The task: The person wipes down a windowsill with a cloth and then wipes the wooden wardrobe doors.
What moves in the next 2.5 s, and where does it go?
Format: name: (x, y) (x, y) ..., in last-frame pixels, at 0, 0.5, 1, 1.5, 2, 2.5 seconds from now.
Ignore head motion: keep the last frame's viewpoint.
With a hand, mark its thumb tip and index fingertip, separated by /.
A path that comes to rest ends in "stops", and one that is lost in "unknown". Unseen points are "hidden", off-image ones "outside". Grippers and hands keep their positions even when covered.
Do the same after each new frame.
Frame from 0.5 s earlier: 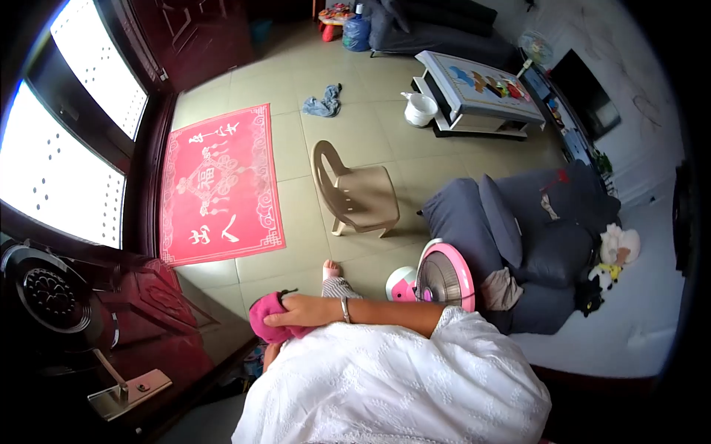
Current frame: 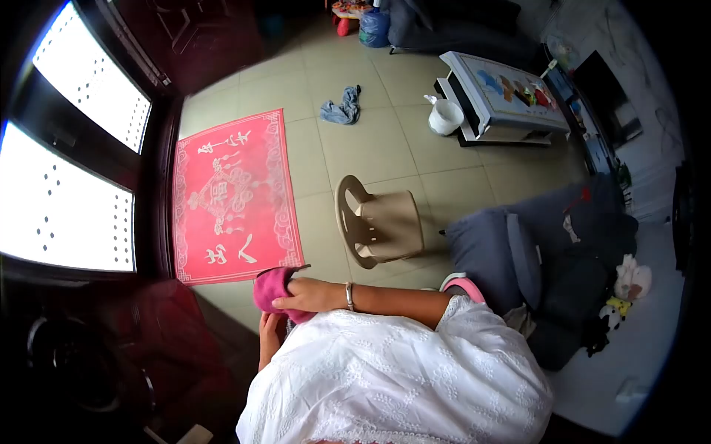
pink cloth: (276, 292) (223, 183) (236, 112) (274, 61) (311, 20) (354, 9)
left hand: (276, 310)/(278, 301) (239, 219)/(243, 220) (219, 163)/(224, 167) (238, 90)/(243, 94) (269, 24)/(275, 28) (309, 22)/(312, 30)
right hand: (274, 305)/(284, 299) (220, 191)/(235, 198) (232, 114)/(248, 124) (272, 61)/(281, 71) (309, 20)/(315, 28) (352, 8)/(357, 14)

